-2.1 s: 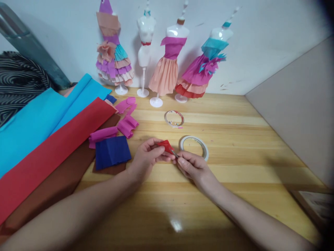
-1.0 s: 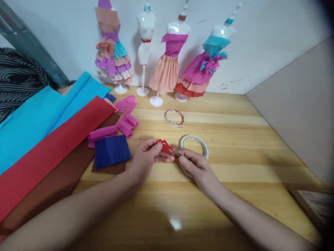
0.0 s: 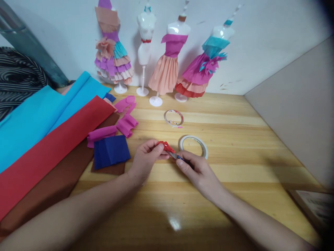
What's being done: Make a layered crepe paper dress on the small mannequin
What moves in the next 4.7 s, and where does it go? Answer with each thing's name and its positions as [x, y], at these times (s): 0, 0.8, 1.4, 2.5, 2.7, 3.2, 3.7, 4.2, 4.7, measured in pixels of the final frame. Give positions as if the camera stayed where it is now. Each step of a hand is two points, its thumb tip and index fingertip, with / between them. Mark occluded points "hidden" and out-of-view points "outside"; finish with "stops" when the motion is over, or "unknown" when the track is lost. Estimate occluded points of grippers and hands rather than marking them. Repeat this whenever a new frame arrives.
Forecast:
small red crepe paper strip: [166, 146] [168, 149] [168, 151] [168, 150] [169, 152] [169, 152] [169, 154] stops
blue thread snips: [181, 158] [179, 158] [179, 156] [177, 157] [176, 157] [174, 156] stops
left hand: [167, 144]/[167, 148] [170, 145]/[169, 150] [170, 145]/[170, 151] [168, 145]/[165, 154] [169, 147]/[166, 155] [168, 149]/[167, 157] stops

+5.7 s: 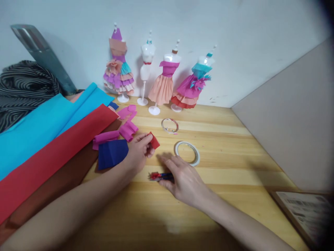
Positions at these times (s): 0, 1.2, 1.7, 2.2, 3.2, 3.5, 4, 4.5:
small red crepe paper strip: [153, 141] [161, 141] [157, 142] [161, 146] [120, 117] [136, 146] [165, 183] [176, 186]
blue thread snips: [163, 176] [162, 186] stops
mannequin in teal and magenta dress: [194, 82] [194, 82] [194, 82] [194, 82] [171, 139] [167, 146] [174, 141] [174, 141]
left hand: [156, 135]/[153, 141] [166, 143]/[165, 150] [162, 141]/[158, 150] [167, 145]/[161, 155] [132, 127]/[133, 119] [134, 161]/[128, 162] [153, 175]/[129, 194] [165, 175]/[176, 180]
right hand: [161, 180]/[158, 159] [160, 151]/[166, 156] [193, 105]/[196, 104] [203, 54]/[212, 50] [183, 104]/[184, 102] [170, 120]/[170, 114] unknown

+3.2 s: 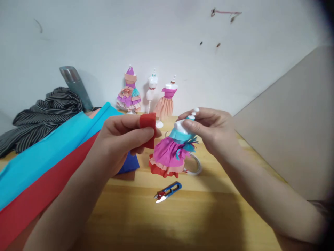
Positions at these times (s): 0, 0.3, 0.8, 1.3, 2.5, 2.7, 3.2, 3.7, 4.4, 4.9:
small red crepe paper strip: [148, 127] [155, 143] [172, 172] [179, 174] [203, 190] [196, 177] [199, 173] [199, 147] [206, 172] [201, 153]
left hand: [155, 132]/[155, 128] [155, 151]/[151, 151] [163, 168]/[149, 178] [171, 165]/[179, 170] [192, 178]/[201, 180] [187, 169]/[197, 169] [171, 168]/[176, 177] [180, 150]/[187, 154] [191, 179]/[188, 173] [183, 155]/[179, 166]
right hand: [180, 121]/[182, 119] [173, 130]/[173, 126] [193, 164]/[194, 147] [189, 171]/[190, 174] [198, 176]/[193, 172] [193, 171]/[193, 178] [214, 168]/[216, 164] [214, 146]/[216, 146] [219, 166]/[212, 165] [220, 145]/[220, 148]

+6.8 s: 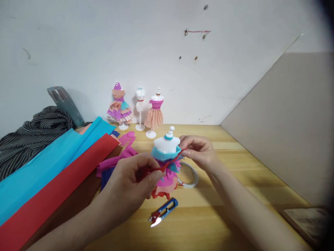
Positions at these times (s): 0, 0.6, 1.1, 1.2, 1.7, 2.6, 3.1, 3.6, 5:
small red crepe paper strip: [170, 163] [171, 161] [171, 161] [170, 160] [168, 163] [161, 163] [160, 162] [160, 161] [159, 159]
left hand: [161, 171]/[158, 178] [154, 170]/[157, 177] [154, 168]/[158, 175] [155, 168]/[158, 175] [156, 171]/[157, 180] [150, 163]/[151, 165] [149, 162]/[151, 164] [147, 164]/[149, 168] [147, 156]/[145, 157]
right hand: [182, 152]/[182, 151] [185, 149]/[183, 149] [186, 147]/[183, 147] [183, 147]/[180, 147] [181, 152]/[180, 152] [179, 155]/[178, 155] [177, 154]/[179, 154] [178, 154]/[176, 151] [171, 149]/[170, 145]

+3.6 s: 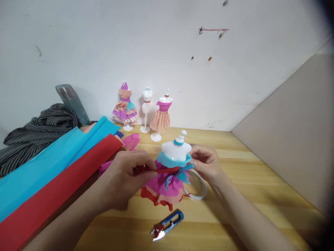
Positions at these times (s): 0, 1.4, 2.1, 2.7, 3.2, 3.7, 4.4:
small red crepe paper strip: [167, 169] [166, 167] [166, 171] [154, 166] [171, 186] [167, 184] [165, 176]
mannequin in teal and magenta dress: [170, 170] [168, 169] [170, 172] [173, 179] [175, 188] stops
left hand: [153, 172]/[155, 177] [153, 162]/[151, 164] [157, 164]/[154, 163] [160, 168]/[159, 169] [168, 182]/[162, 186] [163, 180]/[164, 182] [164, 190]/[173, 181]
right hand: [188, 163]/[186, 159] [181, 157]/[178, 152] [175, 157]/[174, 153] [178, 158]/[178, 160] [181, 166]/[176, 167] [175, 166]/[173, 170] [181, 164]/[180, 163]

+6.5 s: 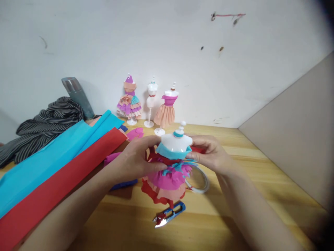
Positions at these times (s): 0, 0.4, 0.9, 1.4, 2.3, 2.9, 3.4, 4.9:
small red crepe paper strip: [169, 161] [173, 168] [167, 169] [169, 165] [173, 170] [172, 166] [173, 167] [179, 179]
mannequin in teal and magenta dress: [170, 163] [174, 168] [174, 169] [173, 168] [174, 171] [173, 169] [173, 169] [185, 184]
left hand: [166, 165]/[168, 148] [161, 174]/[159, 160] [159, 172]/[147, 178] [153, 161]/[144, 167] [156, 157]/[148, 161] [154, 157]/[146, 161] [159, 154]/[151, 159] [181, 175]/[165, 172]
right hand: [185, 156]/[183, 158] [191, 162]/[183, 160] [192, 160]/[186, 161] [194, 162]/[193, 162] [190, 161]/[186, 156] [186, 157]/[190, 156] [180, 157]/[182, 155] [182, 167]/[180, 170]

